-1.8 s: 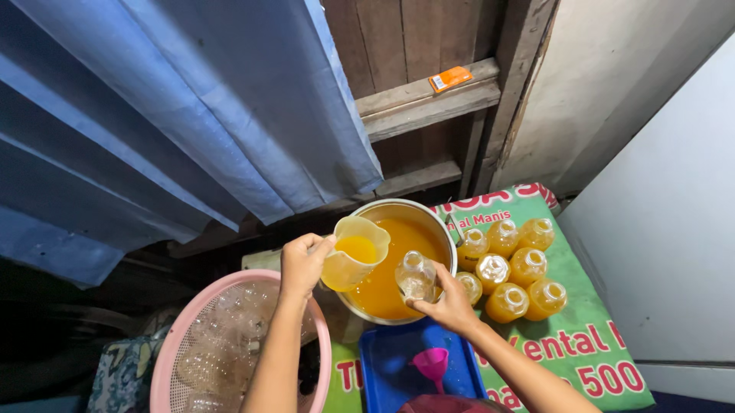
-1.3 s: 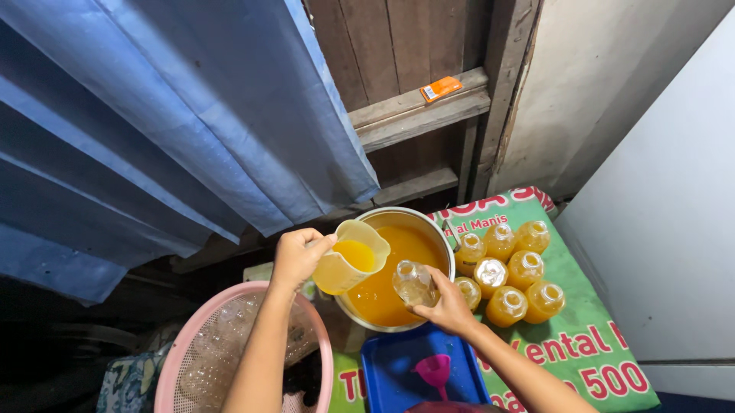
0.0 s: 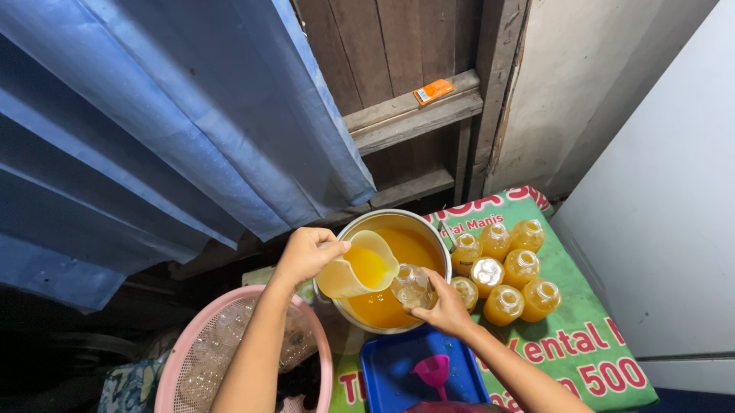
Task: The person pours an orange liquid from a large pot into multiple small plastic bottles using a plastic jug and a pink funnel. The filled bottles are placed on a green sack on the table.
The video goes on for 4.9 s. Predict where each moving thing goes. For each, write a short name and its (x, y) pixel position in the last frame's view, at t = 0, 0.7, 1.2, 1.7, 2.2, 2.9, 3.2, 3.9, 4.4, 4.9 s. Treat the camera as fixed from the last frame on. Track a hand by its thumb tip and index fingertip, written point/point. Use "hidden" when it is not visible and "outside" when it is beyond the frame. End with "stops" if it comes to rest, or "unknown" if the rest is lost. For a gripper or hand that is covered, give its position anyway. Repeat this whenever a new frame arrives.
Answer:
left hand: (347, 245)/(339, 254) (351, 243)/(342, 251) (353, 242)/(344, 247) (355, 243)/(347, 244) stops

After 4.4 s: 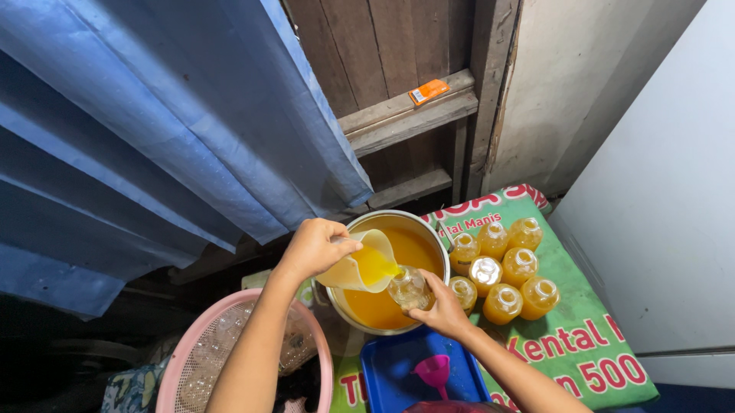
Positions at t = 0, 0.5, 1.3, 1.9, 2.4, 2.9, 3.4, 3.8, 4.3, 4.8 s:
left hand: (358, 246)/(349, 243) (359, 246)/(350, 243) (361, 246)/(350, 243) (363, 247)/(352, 242) (365, 247)/(353, 243) (366, 247)/(353, 243) (368, 249)/(355, 243) stops

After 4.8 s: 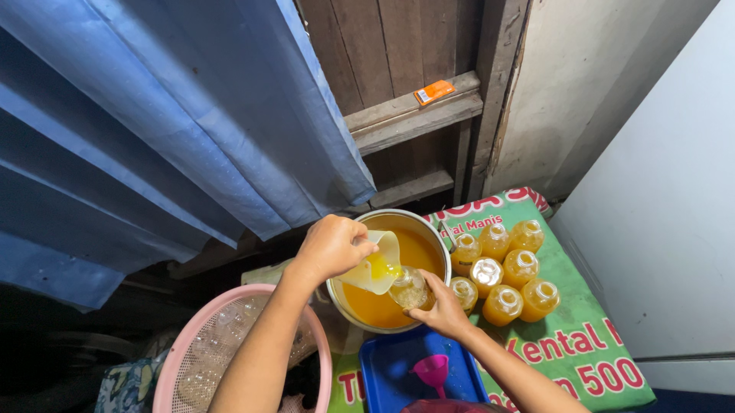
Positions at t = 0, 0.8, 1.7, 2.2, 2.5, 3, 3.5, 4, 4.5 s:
translucent plastic jug: (371, 263) (373, 263) (374, 262) (375, 262) (372, 257) (366, 246) (353, 247) (370, 267) (376, 294)
left hand: (376, 249)/(361, 245) (379, 250)/(364, 247) (385, 252)/(370, 254) (389, 254)/(374, 256) (392, 257)/(381, 257) (399, 261)/(388, 264) (341, 239)/(335, 245) (384, 287)/(385, 288) (395, 302)/(395, 302)

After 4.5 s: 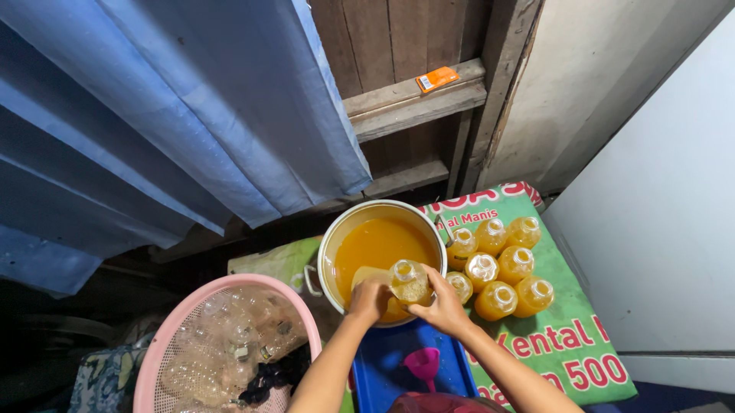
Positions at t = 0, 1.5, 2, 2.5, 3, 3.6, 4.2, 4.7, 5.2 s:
translucent plastic jug: (371, 283) (356, 271) (360, 269) (362, 264) (364, 263) (365, 264) stops
left hand: (390, 293)/(390, 292) (344, 253)/(337, 259) (353, 250)/(341, 254) (360, 243)/(346, 245) (365, 244)/(351, 242) (367, 245)/(352, 241) (370, 245)/(356, 242) (374, 248)/(359, 244) (376, 249)/(361, 244)

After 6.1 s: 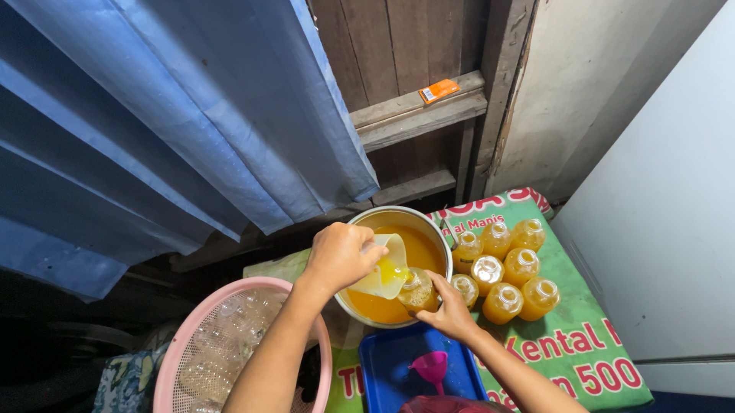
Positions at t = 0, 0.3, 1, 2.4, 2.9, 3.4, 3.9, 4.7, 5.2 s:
translucent plastic jug: (378, 266) (377, 266) (380, 266) (375, 286) (377, 288) (385, 289) (392, 285) (398, 281) (413, 281)
small clear plastic bottle: (418, 291) (418, 291) (419, 290) (509, 342) (533, 337) (533, 336) (530, 329) (572, 281) (544, 256)
left hand: (385, 252)/(368, 250) (385, 251)/(368, 251) (386, 250)/(371, 248) (352, 302)/(357, 308) (354, 304)/(357, 307) (361, 303)/(364, 308) (367, 300)/(370, 305) (372, 297)/(375, 301) (385, 298)/(389, 301)
right hand: (415, 311)/(422, 272) (416, 311)/(423, 270) (417, 310)/(424, 271) (497, 357)/(521, 330) (522, 351)/(552, 330) (514, 348)/(554, 323) (527, 332)/(544, 317) (576, 276)/(591, 270) (542, 256)/(553, 242)

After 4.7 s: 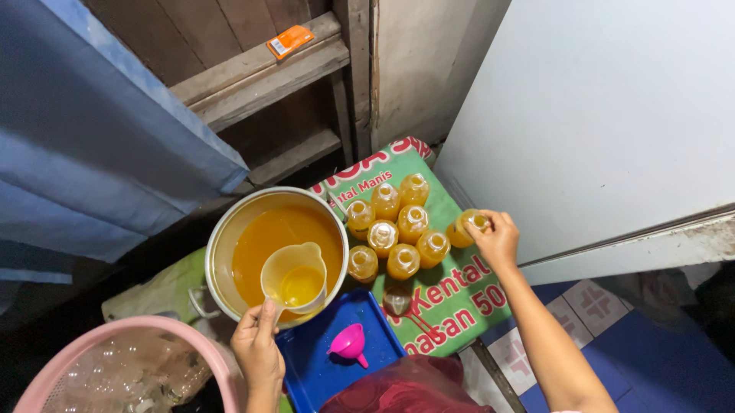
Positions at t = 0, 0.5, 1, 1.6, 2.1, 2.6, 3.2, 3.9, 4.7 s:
translucent plastic jug: (295, 278) (313, 272) (325, 264) (325, 268) (329, 269) (330, 270) (327, 271) (326, 271) (318, 274)
small clear plastic bottle: (466, 228) (439, 209) stops
small clear plastic bottle: (432, 249) (432, 249) (432, 249) (443, 244) (452, 233) (460, 229) stops
small clear plastic bottle: (403, 262) (403, 262) (403, 262) (403, 262) (403, 262) (403, 262) (404, 261) (434, 245) (435, 244)
left hand: (269, 305)/(274, 307) (285, 300)/(291, 301) (297, 292)/(301, 291) (297, 294)/(300, 294) (300, 295)/(304, 295) (302, 296)/(306, 297) (299, 298)/(304, 300) (299, 298)/(303, 300) (290, 301)/(296, 305)
right hand: (469, 223)/(480, 214) (437, 209)/(445, 194) (436, 243)/(447, 222) (443, 242)/(452, 230) (451, 233)/(460, 217) (461, 233)/(464, 212) (399, 275)/(403, 245) (432, 248)/(436, 230) (355, 273)/(355, 253)

